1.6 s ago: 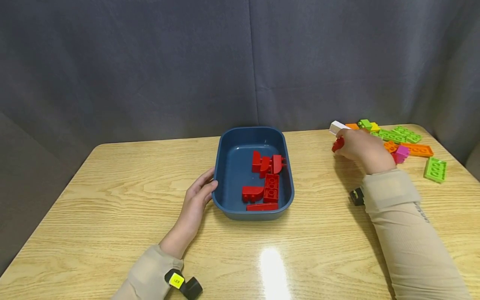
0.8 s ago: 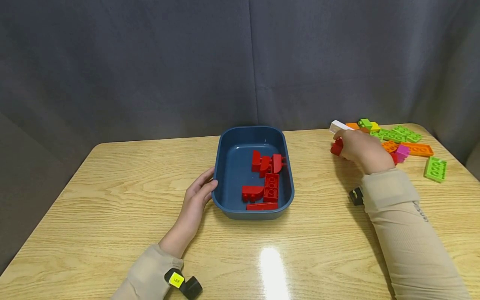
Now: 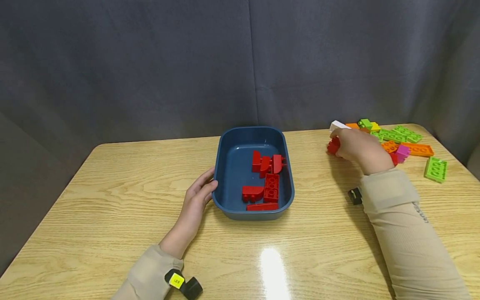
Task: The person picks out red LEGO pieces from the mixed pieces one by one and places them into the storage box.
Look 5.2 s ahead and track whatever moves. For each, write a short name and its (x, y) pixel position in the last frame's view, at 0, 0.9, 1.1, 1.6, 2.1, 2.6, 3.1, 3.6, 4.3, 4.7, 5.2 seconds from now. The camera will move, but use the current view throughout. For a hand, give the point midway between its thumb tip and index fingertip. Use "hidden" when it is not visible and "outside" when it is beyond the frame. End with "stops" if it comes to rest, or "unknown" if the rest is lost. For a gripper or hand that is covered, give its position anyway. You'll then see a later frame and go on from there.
small red curved LEGO brick: (334, 146) (323, 140) (319, 139) (310, 135) (304, 134) (297, 133) (291, 134) (285, 138) (269, 152) (263, 159) (260, 164)
right hand: (329, 146) (317, 141) (315, 140) (306, 138) (299, 137) (292, 136) (287, 137) (281, 141) (265, 153) (261, 159) (258, 166)

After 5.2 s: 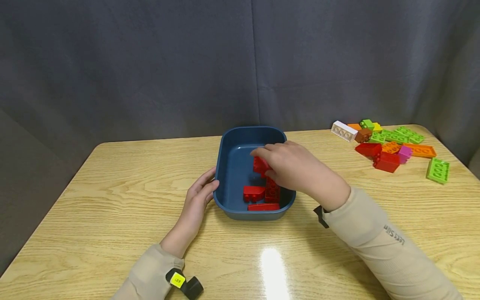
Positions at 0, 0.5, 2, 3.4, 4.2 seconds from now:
small red curved LEGO brick: (262, 164) (260, 168) (258, 177) (250, 178) (250, 178)
right hand: (259, 165) (257, 168) (255, 174) (268, 156) unknown

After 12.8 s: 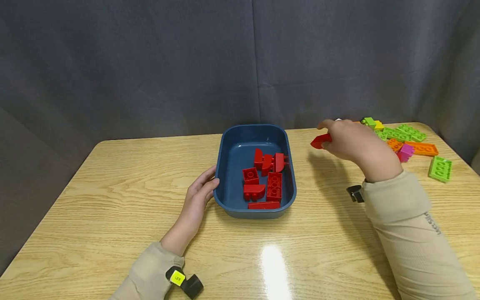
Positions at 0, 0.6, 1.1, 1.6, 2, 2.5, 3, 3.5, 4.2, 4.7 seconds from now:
red sloped LEGO piece: hidden (311, 135) (299, 131) (287, 135) (282, 139) (279, 143) (275, 149) (270, 159) (267, 164) (267, 167)

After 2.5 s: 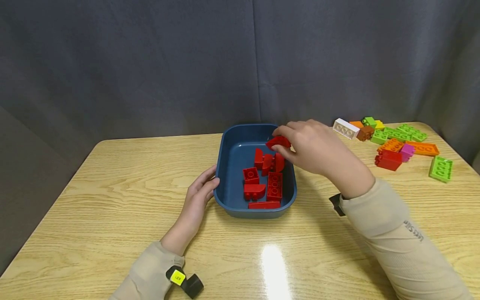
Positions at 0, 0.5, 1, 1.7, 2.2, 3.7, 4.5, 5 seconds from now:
red sloped LEGO piece: (279, 142) (275, 149) (270, 158) (267, 164) (267, 167) (262, 174) stops
right hand: (274, 144) (271, 151) (269, 158) (266, 164) (267, 168) (261, 172) (270, 160) (286, 149)

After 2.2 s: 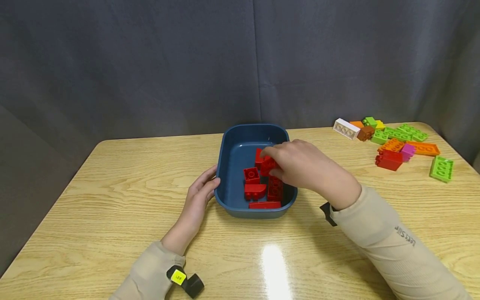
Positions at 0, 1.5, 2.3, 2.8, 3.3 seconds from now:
red sloped LEGO piece: (268, 167) (262, 174) stops
right hand: (267, 168) (262, 172) (271, 160) (287, 149) (308, 139)

